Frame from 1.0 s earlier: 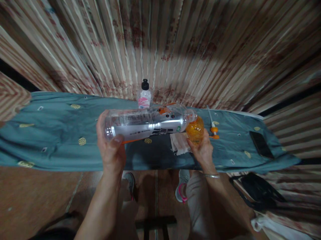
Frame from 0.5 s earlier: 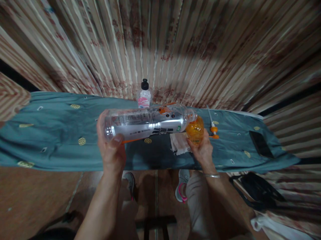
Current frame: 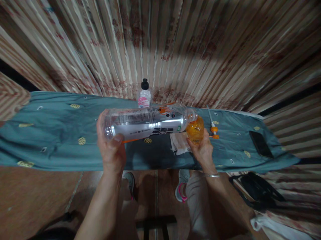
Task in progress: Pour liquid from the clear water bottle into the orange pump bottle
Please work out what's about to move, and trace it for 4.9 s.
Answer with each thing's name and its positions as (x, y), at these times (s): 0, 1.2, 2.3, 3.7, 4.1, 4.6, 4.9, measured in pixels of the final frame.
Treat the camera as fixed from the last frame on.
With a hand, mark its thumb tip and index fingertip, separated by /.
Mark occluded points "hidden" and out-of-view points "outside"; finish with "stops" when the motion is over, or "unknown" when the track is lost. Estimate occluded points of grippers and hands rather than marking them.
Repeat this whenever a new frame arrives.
left hand: (124, 137)/(106, 113) (125, 136)/(110, 113) (125, 137)/(112, 113) (124, 137)/(112, 116) stops

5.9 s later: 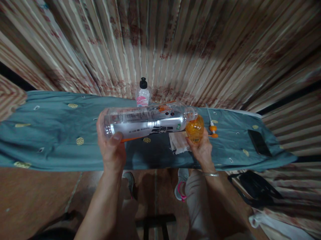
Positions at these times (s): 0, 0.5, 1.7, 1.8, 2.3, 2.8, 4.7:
clear plastic water bottle: (148, 123) (150, 122) (175, 124) (178, 126) (184, 135) (175, 132) (152, 125)
translucent orange bottle: (195, 129) (195, 129) (204, 127) (206, 126) (210, 125) (200, 125) (196, 127)
left hand: (124, 135)/(108, 113) (123, 134)/(114, 116) (152, 135)/(151, 126) (158, 141)/(154, 130) (175, 162)/(164, 139) (174, 157)/(163, 139) (165, 156)/(160, 150)
right hand: (187, 137)/(200, 126) (187, 137)/(200, 126) (191, 135)/(204, 130) (192, 135)/(203, 131) (192, 136)/(202, 132) (186, 136)/(196, 132) (186, 136)/(192, 129)

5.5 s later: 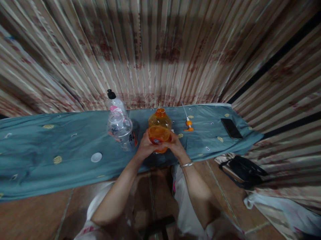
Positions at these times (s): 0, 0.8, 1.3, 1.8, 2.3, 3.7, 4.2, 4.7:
translucent orange bottle: (160, 129) (151, 129) (154, 128) (157, 130) (158, 129) (162, 129) stops
orange pump head with tube: (189, 125) (189, 125) (189, 125) (187, 123) (206, 131) (166, 109) (161, 107) (166, 108)
right hand: (158, 143)/(159, 131) (169, 134)/(175, 125) (177, 129)/(184, 121) (183, 126)/(186, 123) (202, 131)/(202, 126) (173, 110)/(171, 107) (155, 112)/(160, 105) (175, 118)/(172, 105)

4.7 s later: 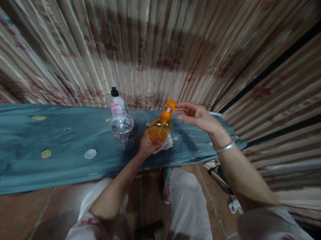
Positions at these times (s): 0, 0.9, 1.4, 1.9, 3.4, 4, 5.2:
right hand: (177, 119)/(174, 107) (160, 121)/(165, 113) (161, 121)/(160, 111) (161, 123)/(162, 113) (163, 122)/(162, 114) (158, 121)/(163, 115) (160, 119)/(163, 114)

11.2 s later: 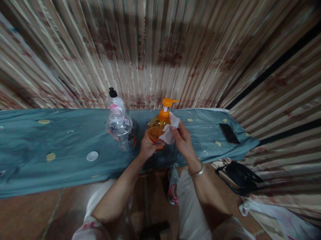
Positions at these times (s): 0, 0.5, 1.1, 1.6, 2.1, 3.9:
translucent orange bottle: (158, 130) (161, 130) (164, 131) (167, 131) (171, 128) (176, 129)
orange pump head with tube: (167, 107) (170, 108) (167, 106) (173, 106) (181, 108) (186, 109)
white tissue: (170, 129) (175, 126) (172, 123) (174, 127) (180, 132) (179, 142)
left hand: (165, 143)/(154, 131) (165, 144)/(155, 130) (167, 149)/(160, 134) (173, 142)/(164, 125) (175, 140)/(167, 127) (178, 141)/(170, 128)
right hand: (170, 125)/(168, 119) (174, 119)/(169, 124) (166, 131)/(173, 115) (174, 136)/(174, 123) (177, 141)/(182, 126) (182, 140)/(180, 134)

